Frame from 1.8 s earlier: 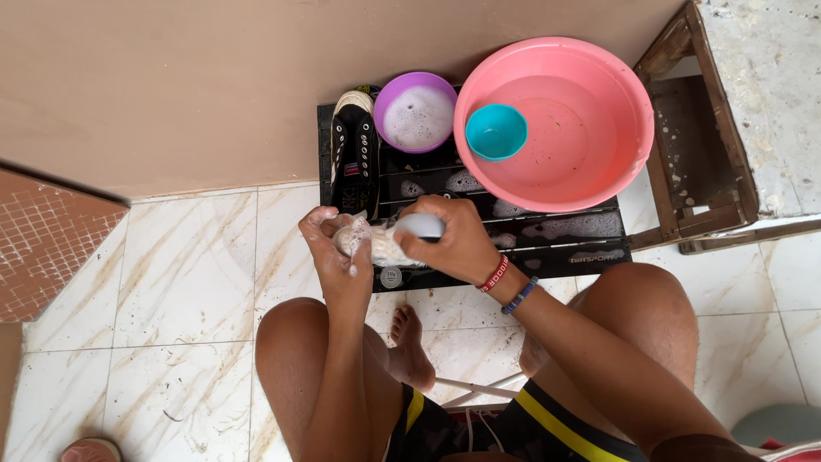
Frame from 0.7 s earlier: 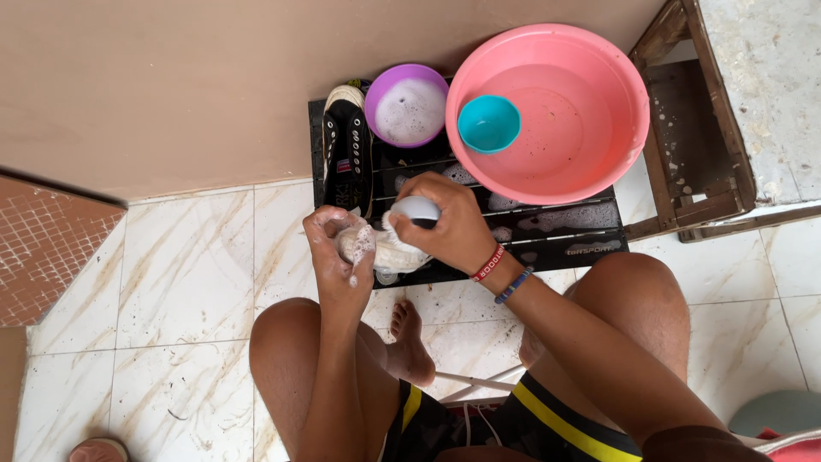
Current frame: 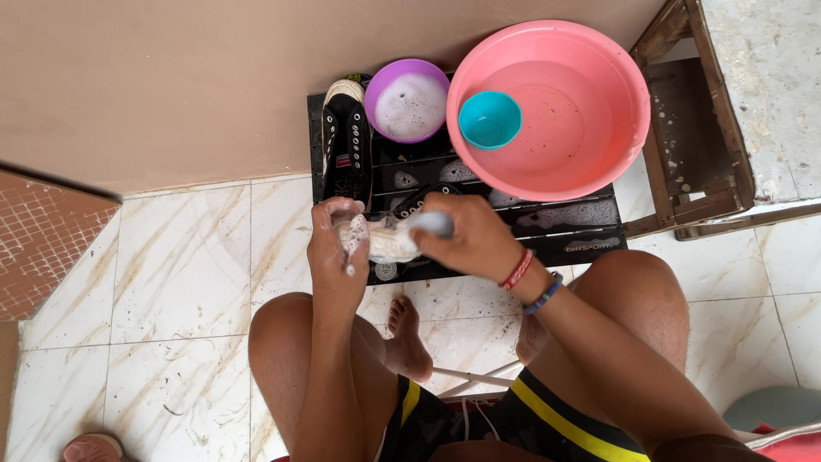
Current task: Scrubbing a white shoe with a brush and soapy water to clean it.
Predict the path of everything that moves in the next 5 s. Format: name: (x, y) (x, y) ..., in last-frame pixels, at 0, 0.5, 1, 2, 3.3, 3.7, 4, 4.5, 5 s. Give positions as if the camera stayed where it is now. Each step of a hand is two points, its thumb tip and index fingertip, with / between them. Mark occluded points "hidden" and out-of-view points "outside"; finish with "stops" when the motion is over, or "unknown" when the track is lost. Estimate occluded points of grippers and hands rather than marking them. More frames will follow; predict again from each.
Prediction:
soapy black and white sneaker: (390, 236) (394, 239) (389, 233) (401, 239) (366, 218) (371, 223) (370, 221) (375, 224) (380, 223)
pale blue scrub brush: (428, 226) (432, 222) (428, 236) (471, 162) (399, 98) (409, 227) (399, 228) (403, 225) (415, 220)
left hand: (358, 222)/(349, 207) (365, 223)/(352, 202) (350, 216)/(339, 200) (391, 261)/(338, 205) (359, 229)/(320, 175) (352, 229)/(323, 179) (354, 227)/(330, 165) (360, 221)/(341, 182) (362, 219)/(341, 178)
right hand: (417, 239)/(425, 236) (423, 229)/(435, 230) (411, 248)/(426, 251) (463, 150)/(471, 151) (385, 83)/(398, 79) (404, 216)/(414, 238) (395, 221)/(407, 247) (391, 211)/(413, 245) (410, 204)/(426, 237)

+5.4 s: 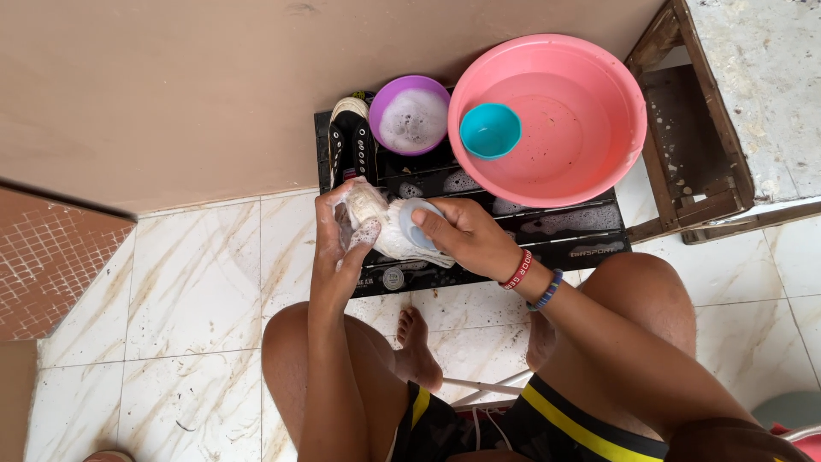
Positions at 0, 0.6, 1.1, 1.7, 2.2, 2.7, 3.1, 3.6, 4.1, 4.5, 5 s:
soapy black and white sneaker: (390, 227) (382, 224) (380, 217) (380, 217) (381, 219) (384, 221) (382, 221) (380, 221) (378, 220) (381, 221) (374, 212)
pale blue scrub brush: (419, 225) (415, 241) (403, 240) (402, 235) (416, 224) (422, 240) (419, 229) (424, 231) (419, 233) (432, 223) (423, 224)
left hand: (374, 226)/(353, 183) (356, 221)/(332, 185) (357, 218)/(328, 194) (358, 226)/(330, 199) (359, 227)/(333, 198) (357, 228)/(333, 196) (356, 227)/(331, 198) (346, 226)/(321, 206) (347, 227)/(325, 206) (345, 225)/(320, 206) (338, 217)/(306, 204)
right hand: (417, 208)/(431, 242) (408, 229)/(430, 260) (396, 242)/(422, 264) (393, 232)/(406, 255) (409, 216)/(418, 238) (408, 236)/(424, 258) (412, 223)/(418, 241) (412, 231)/(422, 240) (408, 234)/(420, 247) (424, 216)/(432, 234) (412, 218)/(425, 234)

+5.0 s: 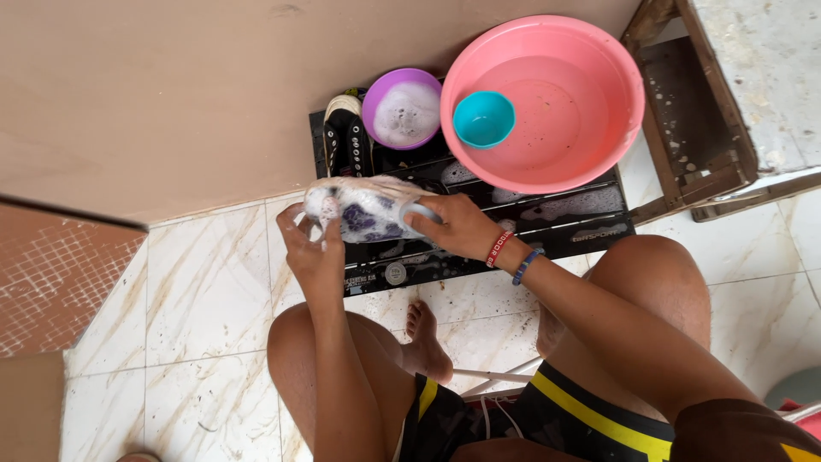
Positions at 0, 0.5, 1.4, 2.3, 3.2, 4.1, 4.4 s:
soapy black and white sneaker: (369, 209) (372, 217) (375, 214) (380, 216) (382, 214) (392, 216) (391, 217)
pale blue scrub brush: (418, 218) (410, 220) (409, 220) (415, 232) (418, 231) (439, 225) (432, 233)
left hand: (334, 216)/(302, 205) (354, 223)/(312, 207) (359, 224)/(314, 192) (359, 225)/(324, 182) (361, 224)/(322, 178) (359, 228)/(319, 181) (365, 224)/(327, 179)
right hand: (407, 213)/(421, 227) (401, 218)/(413, 230) (394, 222)/(408, 231) (408, 231)/(422, 245) (409, 231)/(424, 245) (427, 227)/(452, 239) (430, 240)/(447, 254)

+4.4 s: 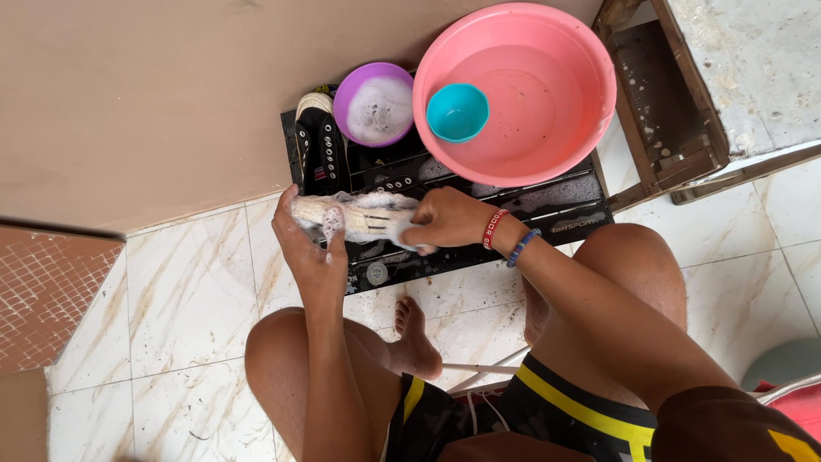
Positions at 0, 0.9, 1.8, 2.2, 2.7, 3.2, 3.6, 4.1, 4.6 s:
pale blue scrub brush: (407, 231) (409, 222) (395, 220) (384, 226) (388, 221) (400, 217) (396, 226) stops
left hand: (337, 225)/(294, 182) (341, 225)/(297, 177) (351, 229)/(307, 183) (353, 242)/(323, 186) (324, 216)/(328, 190) (316, 221)/(323, 197) (313, 218)/(319, 198) stops
right hand: (405, 238)/(424, 252) (404, 234)/(421, 248) (383, 223)/(401, 235) (372, 225)/(394, 234) (374, 220)/(397, 228) (386, 212)/(408, 222) (384, 221)/(402, 231) (386, 221)/(409, 231) (388, 227)/(405, 235)

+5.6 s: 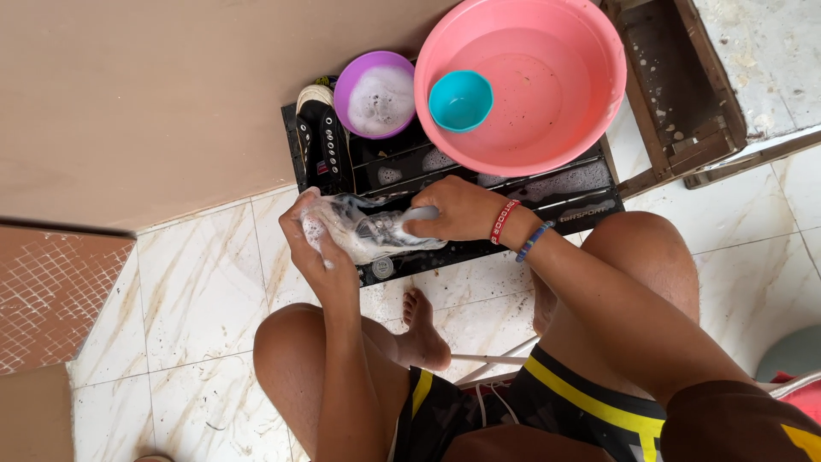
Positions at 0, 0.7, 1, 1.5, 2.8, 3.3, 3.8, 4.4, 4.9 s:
soapy black and white sneaker: (372, 227) (377, 226) (359, 218) (354, 213) (350, 226) (357, 223) (353, 224) stops
pale blue scrub brush: (418, 222) (380, 91) (386, 108) (368, 103) (379, 218) (401, 220) (407, 211) (394, 240) (392, 223)
left hand: (305, 219)/(311, 199) (306, 211)/(316, 191) (279, 200)/(306, 186) (276, 198)/(289, 185) (293, 217)/(313, 204) (286, 216)/(303, 203) (277, 213)/(295, 205) (298, 200)/(292, 202) (281, 213)/(293, 203)
right hand: (410, 224)/(429, 228) (373, 75)/(378, 89) (370, 93)/(385, 103) (355, 86)/(361, 96) (365, 203)/(365, 214) (394, 222)/(399, 222) (404, 211)/(422, 221) (393, 243)/(412, 252) (385, 214)/(390, 230)

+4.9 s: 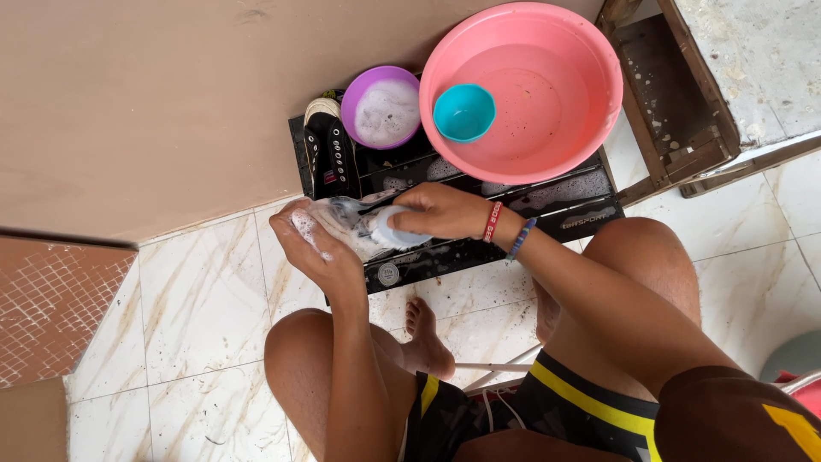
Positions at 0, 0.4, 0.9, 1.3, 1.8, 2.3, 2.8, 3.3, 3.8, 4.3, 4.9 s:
soapy black and white sneaker: (361, 226) (356, 227) (359, 228) (378, 230) (391, 248) (421, 233) (412, 222) (412, 217) (410, 209) (415, 202) (408, 232)
pale blue scrub brush: (400, 227) (385, 226) (402, 227) (433, 187) (440, 187) (455, 185) (438, 196) (432, 180) (425, 209) (409, 241) (448, 190)
left hand: (295, 215)/(306, 206) (297, 221)/(309, 209) (292, 218)/(304, 210) (363, 247)/(309, 226) (377, 316)/(338, 260) (409, 287)/(381, 243) (412, 251)/(377, 216) (412, 254)/(377, 215) (400, 255)/(378, 216) (395, 260)/(381, 212) (370, 269)/(372, 218)
right hand: (393, 219)/(398, 234) (383, 221)/(394, 236) (396, 223)/(401, 232) (422, 189)/(436, 191) (430, 188)/(441, 188) (441, 187)/(452, 186) (423, 195)/(438, 195) (421, 182)/(440, 179) (414, 222)/(424, 216) (405, 250)/(408, 249) (436, 185)/(453, 184)

